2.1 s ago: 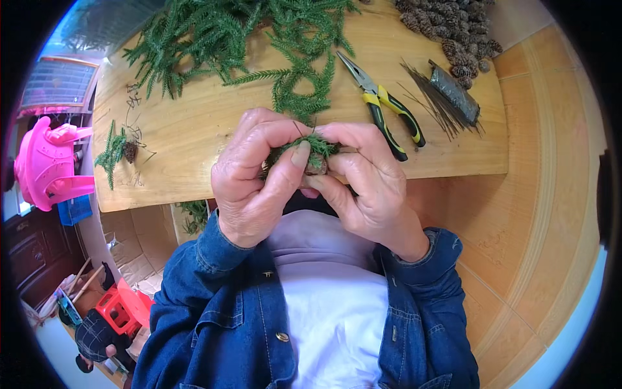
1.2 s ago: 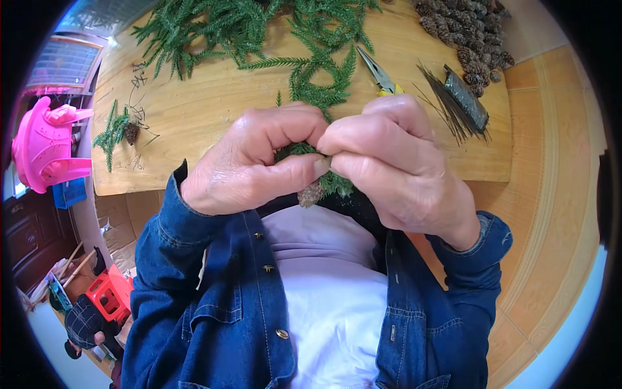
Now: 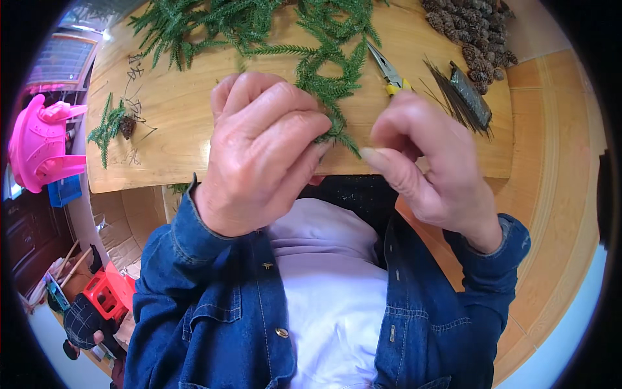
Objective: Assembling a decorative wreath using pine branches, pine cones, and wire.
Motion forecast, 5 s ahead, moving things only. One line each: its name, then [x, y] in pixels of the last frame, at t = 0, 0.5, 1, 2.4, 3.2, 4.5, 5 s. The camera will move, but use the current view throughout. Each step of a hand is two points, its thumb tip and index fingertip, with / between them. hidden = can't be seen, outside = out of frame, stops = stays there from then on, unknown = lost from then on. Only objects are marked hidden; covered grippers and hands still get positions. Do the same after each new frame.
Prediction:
small pine wreath with pine cone: [321, 139] [327, 168] [314, 160] [324, 181] [316, 157] [298, 128] [290, 143]
yellow and black needle-nose pliers: [397, 86] [397, 86] [397, 86] [397, 86] [397, 86] [461, 147] [392, 163]
left hand: [311, 149]/[315, 122] [321, 175]/[326, 147] [321, 173]/[323, 144] [322, 188]/[322, 163] [325, 161]/[323, 145] [300, 99]/[302, 93] [286, 116]/[294, 113]
right hand: [368, 161]/[385, 144] [364, 168]/[367, 160] [374, 161]/[382, 143] [370, 186]/[363, 175] [404, 151]/[418, 125] [456, 195]/[435, 177] [403, 223]/[396, 191]

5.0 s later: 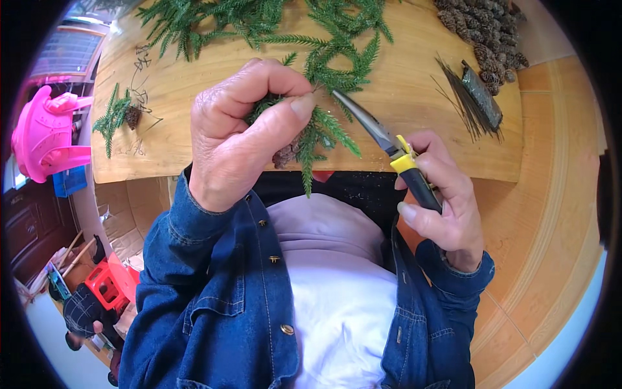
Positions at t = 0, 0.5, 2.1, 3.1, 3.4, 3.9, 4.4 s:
small pine wreath with pine cone: [299, 134] [296, 139] [293, 142] [293, 140] [291, 138] [278, 131] [277, 139]
yellow and black needle-nose pliers: [403, 159] [394, 160] [386, 148] [387, 146] [385, 141] [396, 154] [375, 143]
left hand: [296, 106]/[304, 103] [295, 112]/[306, 110] [301, 108]/[304, 110] [296, 103]/[302, 108] [294, 103]/[302, 105] [280, 97]/[288, 97] [279, 108]/[287, 107]
right hand: [411, 222]/[405, 189] [409, 217]/[399, 189] [404, 197]/[393, 172] [404, 200]/[394, 175] [404, 179]/[395, 160] [414, 188]/[404, 166] [400, 182]/[380, 160]

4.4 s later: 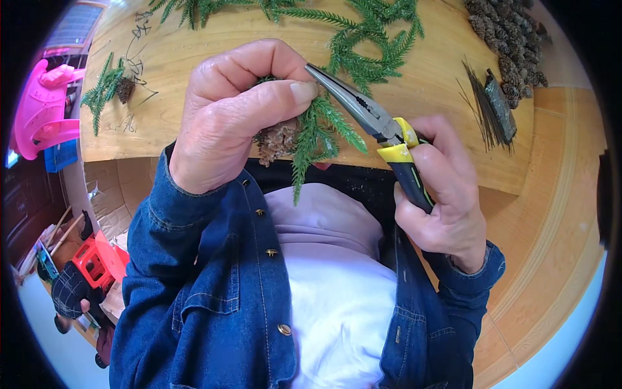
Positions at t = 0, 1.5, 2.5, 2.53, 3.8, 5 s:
small pine wreath with pine cone: [294, 126] [298, 103] [310, 123] [311, 123] [275, 165] [300, 114]
yellow and black needle-nose pliers: [398, 142] [401, 153] [406, 155] [406, 155] [402, 173] [439, 156]
left hand: [302, 91]/[310, 91] [301, 99]/[303, 74] [320, 107]/[313, 39] [320, 105]/[311, 38] [278, 142]/[360, 84] [305, 99]/[311, 8]
right hand: [416, 185]/[400, 161] [416, 232]/[403, 187] [430, 230]/[405, 178] [430, 229]/[405, 177] [413, 230]/[397, 189] [429, 237]/[411, 177]

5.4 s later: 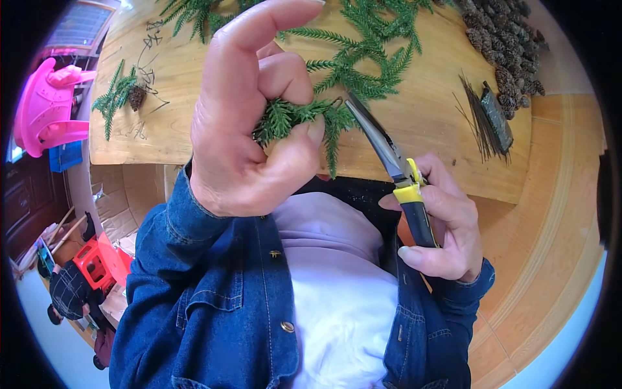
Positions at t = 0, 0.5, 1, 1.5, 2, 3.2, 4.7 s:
small pine wreath with pine cone: [299, 117] [303, 125] [307, 126] [312, 130] [314, 141] [312, 147] [161, 66]
yellow and black needle-nose pliers: [407, 187] [402, 192] [404, 188] [400, 189] [423, 182] [407, 184] [450, 101]
left hand: [321, 120]/outside [327, 139]/[315, 16] [322, 143]/[322, 30] [320, 141]/[327, 36] [321, 131]/[317, 27] [317, 134]/[329, 49] [118, 80]/[120, 37]
right hand: [406, 261]/[393, 201] [414, 267]/[393, 208] [420, 258]/[394, 210] [411, 251]/[400, 219] [429, 260]/[408, 210] [420, 249]/[409, 213] [435, 138]/[447, 125]

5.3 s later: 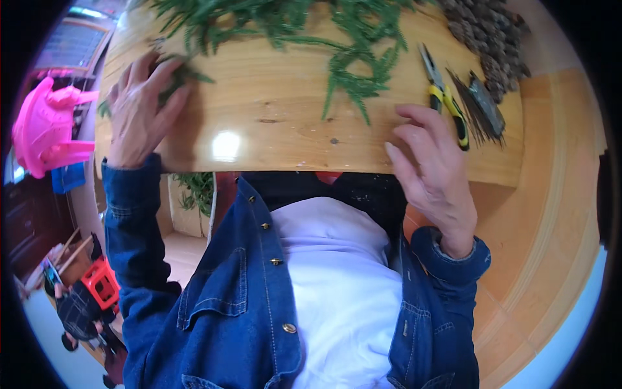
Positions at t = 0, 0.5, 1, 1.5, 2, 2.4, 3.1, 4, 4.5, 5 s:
small pine wreath with pine cone: [173, 78] [105, 179] hidden hidden hidden hidden hidden hidden hidden hidden
small pine ornament with dark cone: [109, 105] [98, 163] hidden hidden hidden hidden hidden hidden hidden hidden
thin piece of wire: hidden hidden hidden hidden hidden hidden [471, 63] hidden hidden [439, 123]
small frosted pine cone: hidden hidden hidden hidden hidden hidden hidden hidden [452, 25] [421, 86]
left hand: [171, 87]/[171, 57] [109, 179]/[102, 172] [169, 132]/[164, 138] [386, 183]/[382, 176] [436, 136]/[426, 129] [483, 62]/[468, 61] [466, 36]/[448, 43] [462, 33]/[437, 16] [457, 32]/[440, 24] [424, 98]/[415, 76]
right hand: [401, 148]/[406, 135] [461, 132]/[468, 128] [477, 118]/[483, 119] [481, 111]/[484, 114] [484, 111]/[487, 117] [483, 118]/[488, 119] [481, 97]/[488, 93] [499, 138]/[500, 140] [498, 141]/[498, 140] [454, 143]/[459, 138]

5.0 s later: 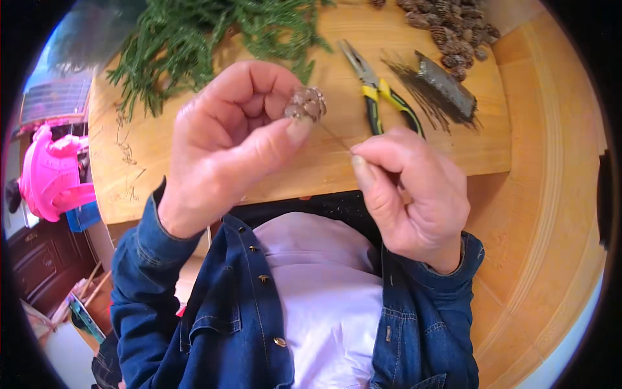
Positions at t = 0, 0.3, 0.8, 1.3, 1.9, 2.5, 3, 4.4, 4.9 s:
thin piece of wire: [338, 139] [291, 148] [290, 152] [302, 149] [307, 148] [307, 167] [333, 187] [330, 199] [333, 201]
small frosted pine cone: [305, 105] [274, 133] [274, 142] [282, 145] [292, 139] [288, 163] [330, 178] [319, 187] [321, 185]
left hand: [303, 121]/[303, 93] [280, 160]/[265, 115] [277, 166]/[258, 131] [287, 163]/[270, 127] [273, 131]/[294, 110] [272, 137]/[300, 143] [322, 165]/[335, 154] [327, 208]/[327, 174] [320, 206]/[316, 163]
right hand: [365, 155]/[368, 149] [320, 169]/[321, 164] [310, 167]/[306, 154] [318, 159]/[304, 129] [324, 162]/[317, 143] [333, 186]/[332, 175] [366, 208]/[358, 198] [331, 144]/[339, 151] [334, 143]/[339, 152]

